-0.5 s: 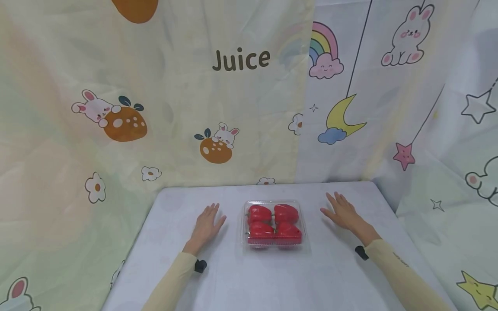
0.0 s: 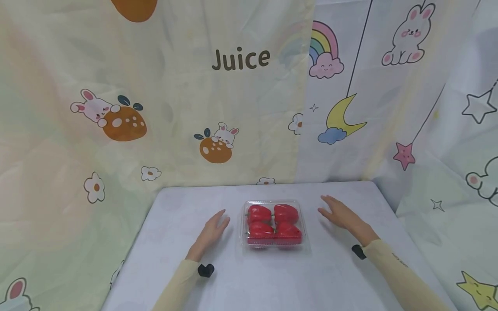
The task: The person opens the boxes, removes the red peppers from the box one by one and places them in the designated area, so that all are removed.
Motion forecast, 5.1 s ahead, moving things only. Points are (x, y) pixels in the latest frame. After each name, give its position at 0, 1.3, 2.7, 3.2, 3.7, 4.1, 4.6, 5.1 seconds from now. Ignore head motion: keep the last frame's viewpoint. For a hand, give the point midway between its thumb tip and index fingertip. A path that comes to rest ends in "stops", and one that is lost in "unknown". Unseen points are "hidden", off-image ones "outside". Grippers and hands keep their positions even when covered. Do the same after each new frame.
left hand: (228, 216) (240, 238) (243, 244) stops
right hand: (324, 206) (304, 209) (262, 237) (251, 248) (245, 252) stops

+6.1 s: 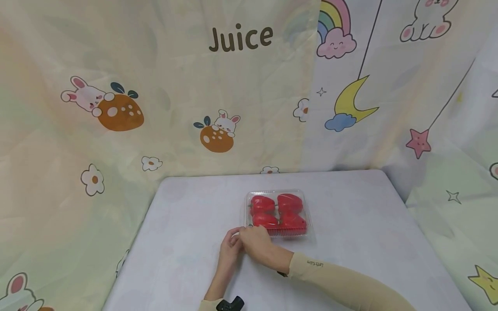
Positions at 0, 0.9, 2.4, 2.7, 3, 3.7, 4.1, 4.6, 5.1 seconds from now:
left hand: (245, 234) (245, 234) (247, 235) (247, 235) (247, 233) (246, 221) (247, 212) (248, 206) (249, 202)
right hand: (245, 242) (246, 240) (248, 241) (250, 241) (254, 240) (275, 236) (292, 229) (310, 221) (317, 217)

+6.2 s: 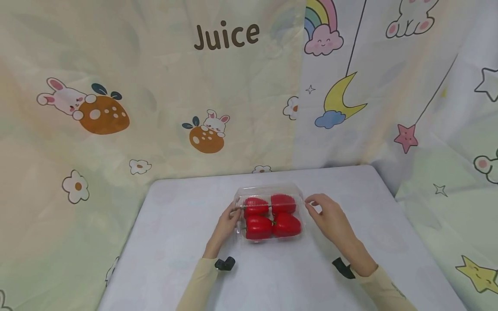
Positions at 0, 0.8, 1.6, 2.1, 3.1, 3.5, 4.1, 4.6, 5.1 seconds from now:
right hand: (309, 206) (308, 190) (309, 175) (304, 167) (299, 168) (298, 173) (299, 178) stops

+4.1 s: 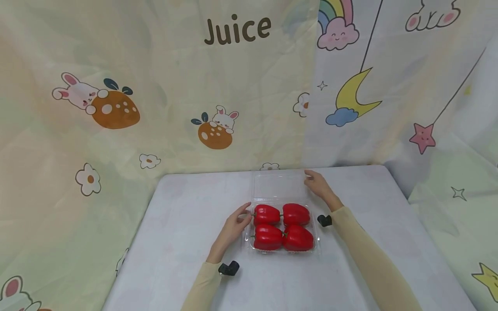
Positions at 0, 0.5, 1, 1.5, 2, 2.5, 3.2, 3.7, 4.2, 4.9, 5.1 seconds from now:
right hand: (308, 176) (309, 177) (308, 178) (310, 181) (309, 181) (312, 182) (310, 187) (306, 190) (302, 196) (296, 208) (294, 213)

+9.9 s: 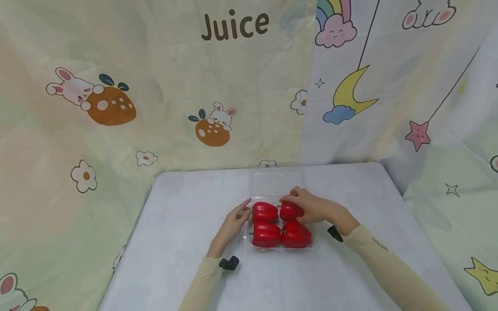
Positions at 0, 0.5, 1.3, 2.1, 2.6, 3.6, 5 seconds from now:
red bell pepper: (293, 209) (292, 207) (297, 202) (306, 193) (309, 189) (321, 183) (322, 184)
right hand: (292, 215) (292, 212) (297, 204) (306, 194) (311, 189) (323, 182) (325, 184)

